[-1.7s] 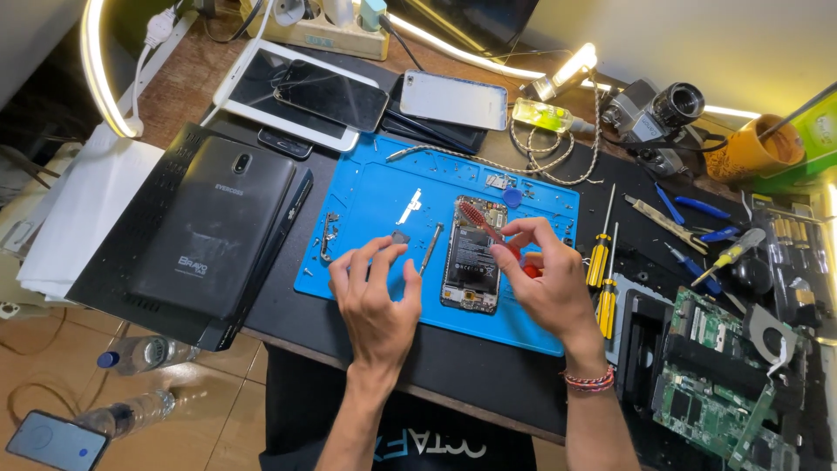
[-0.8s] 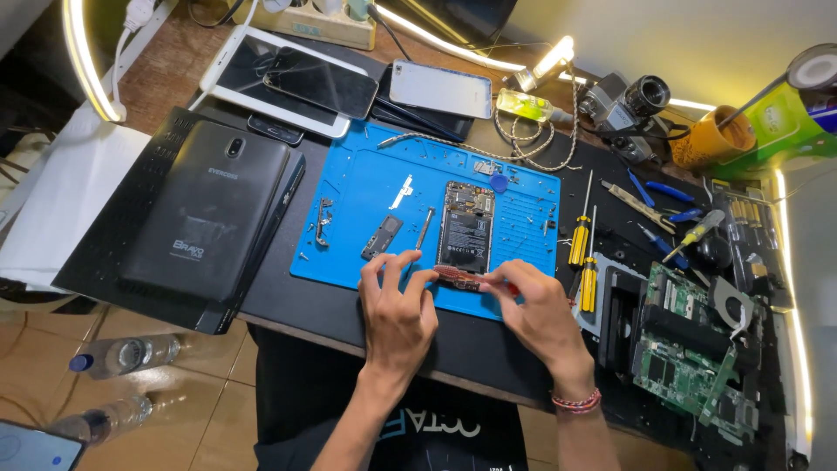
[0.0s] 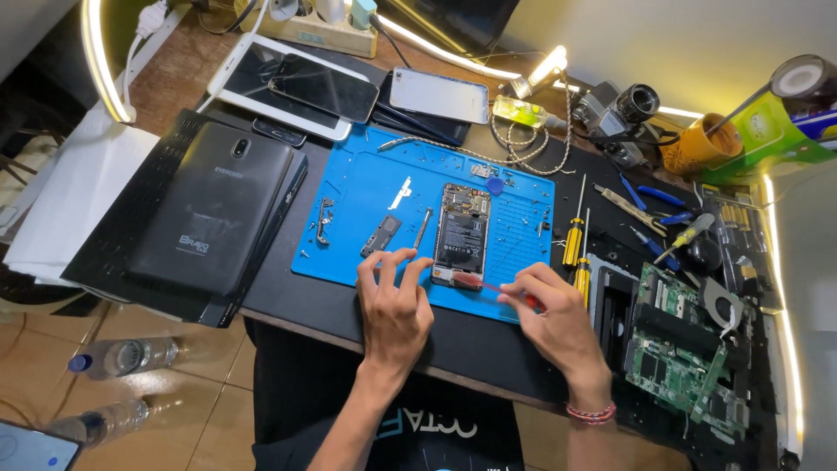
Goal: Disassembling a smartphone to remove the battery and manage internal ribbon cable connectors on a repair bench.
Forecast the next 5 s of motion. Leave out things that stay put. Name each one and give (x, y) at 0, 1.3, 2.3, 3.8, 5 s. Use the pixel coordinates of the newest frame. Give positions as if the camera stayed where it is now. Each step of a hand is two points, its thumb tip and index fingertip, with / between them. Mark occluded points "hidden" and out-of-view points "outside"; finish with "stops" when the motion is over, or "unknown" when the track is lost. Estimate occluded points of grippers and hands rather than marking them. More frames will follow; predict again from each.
red toothbrush: (502, 290) (515, 287) (529, 295) (514, 296) (426, 210)
left hand: (404, 284)/(429, 267) (398, 288)/(435, 275) (400, 286)/(435, 284) (399, 286)/(436, 284) (394, 276)/(408, 246)
right hand: (498, 295)/(501, 296) (515, 290)/(517, 292) (528, 300)/(530, 299) (513, 298)/(513, 298) (425, 227)/(417, 218)

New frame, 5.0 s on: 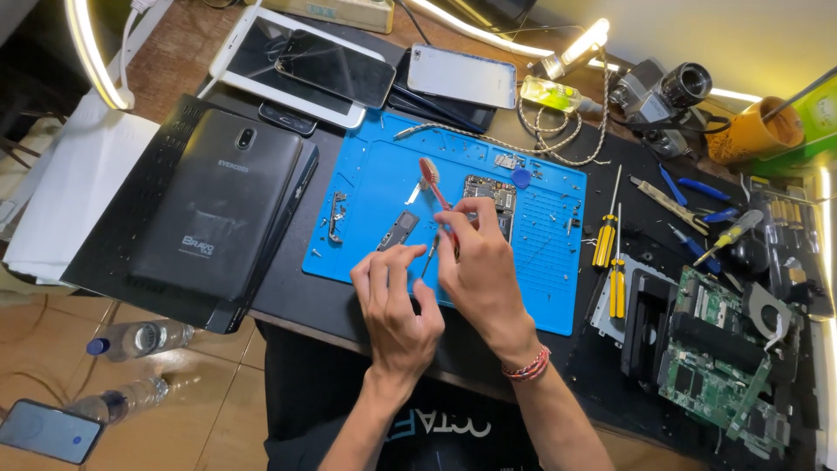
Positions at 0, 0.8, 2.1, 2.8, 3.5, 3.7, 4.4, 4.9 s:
red toothbrush: (446, 211) (426, 229) (412, 205) stops
left hand: (410, 283)/(426, 253) (426, 268)/(430, 232) (455, 236)/(469, 221) (465, 247)/(476, 212) (467, 243)/(473, 195) stops
right hand: (445, 230)/(436, 219) (505, 218)/(506, 184) (513, 246)/(513, 208) (497, 263)/(505, 206) (496, 260)/(505, 206) (496, 261)/(507, 206) (501, 265)/(515, 192) (511, 201)/(510, 197)

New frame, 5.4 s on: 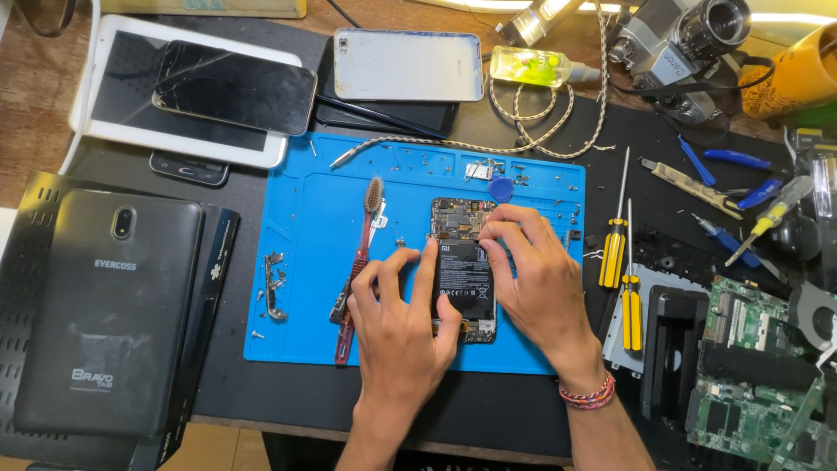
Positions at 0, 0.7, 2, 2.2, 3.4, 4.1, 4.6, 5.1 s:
left hand: (439, 299)/(429, 244) (441, 301)/(431, 246) (475, 317)/(465, 283) (475, 318)/(464, 286) (456, 318)/(450, 287) (464, 335)/(419, 279) (472, 335)/(410, 279) (470, 335)/(412, 284)
right hand: (486, 240)/(487, 237) (487, 240)/(484, 235) (490, 266)/(485, 242) (489, 266)/(486, 244) (471, 325)/(463, 254) (453, 323)/(434, 246) (485, 330)/(454, 247) (480, 322)/(430, 254)

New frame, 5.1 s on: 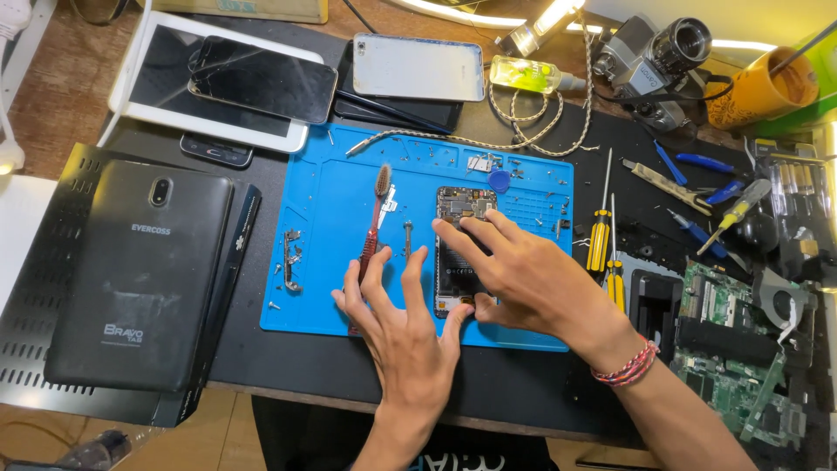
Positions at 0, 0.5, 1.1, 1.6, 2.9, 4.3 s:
black phone battery: (456, 266) (456, 266) (456, 266) (456, 266) (483, 243) (478, 238)
opened smartphone body: (462, 255) (462, 255) (462, 255) (462, 255) (478, 233) (474, 237)
left hand: (470, 309)/(420, 255) (465, 307)/(441, 261) (468, 308)/(441, 261) (469, 309)/(442, 260) (474, 236)/(475, 227) (467, 217)/(473, 203)
right hand: (479, 296)/(437, 227) (467, 294)/(449, 254) (481, 307)/(477, 233) (487, 301)/(484, 211) (505, 233)/(518, 189) (508, 232)/(516, 195)

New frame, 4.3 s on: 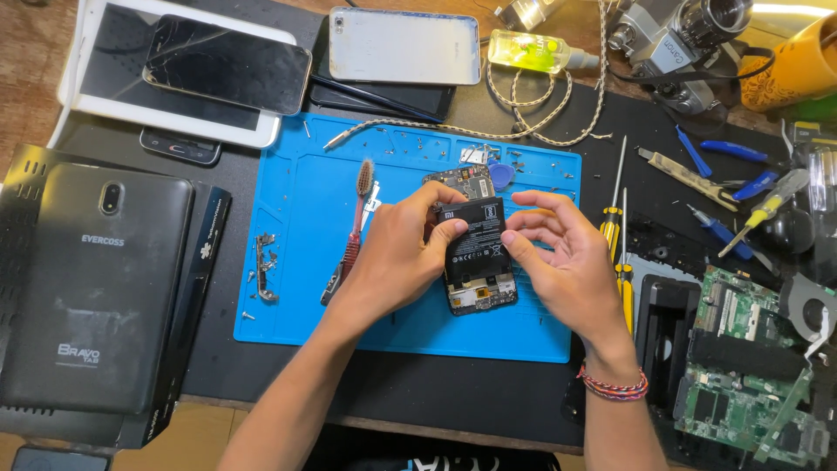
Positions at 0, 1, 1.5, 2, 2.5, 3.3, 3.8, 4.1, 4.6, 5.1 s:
black phone battery: (475, 241) (470, 237) (457, 227) (455, 226) (454, 228) (457, 232) (458, 225) (454, 221) (439, 213) (439, 214)
opened smartphone body: (469, 241) (468, 240) (456, 229) stops
left hand: (461, 221)/(469, 205) (451, 214)/(464, 197) (439, 206)/(452, 188) (436, 206)/(449, 193) (433, 205)/(441, 196) (458, 225)/(456, 184) (494, 258)/(462, 148) (483, 245)/(468, 160) (468, 229)/(450, 161) (467, 231)/(447, 163)
right hand: (508, 236)/(518, 193) (515, 245)/(509, 195) (492, 278)/(494, 208) (487, 280)/(492, 209) (486, 281)/(486, 217) (485, 269)/(486, 264) (487, 265)/(489, 265) (484, 269)/(488, 271) (483, 279)/(482, 279) (483, 276)/(482, 256)

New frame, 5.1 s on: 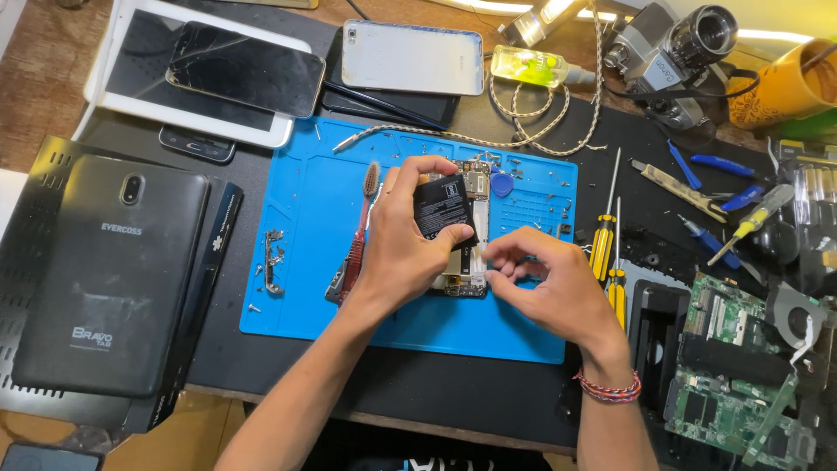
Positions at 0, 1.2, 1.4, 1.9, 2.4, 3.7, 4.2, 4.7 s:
black phone battery: (443, 212) (439, 210) (442, 209) (440, 210) (404, 182) (493, 196) (486, 200) (475, 207)
opened smartphone body: (458, 230) (458, 230) (458, 230) (458, 230) (458, 238) (459, 249) stops
left hand: (469, 230)/(452, 165) (467, 222)/(438, 160) (465, 218)/(441, 163) (465, 215)/(439, 159) (430, 179)/(391, 129) (483, 210)/(464, 179) (468, 210)/(469, 192) (457, 203)/(466, 182)
right hand: (483, 275)/(482, 255) (475, 276)/(471, 252) (454, 268)/(457, 259) (441, 265)/(447, 271) (447, 285)/(451, 292) (514, 228)/(520, 223) (470, 248)/(475, 247) (506, 241)/(516, 207)

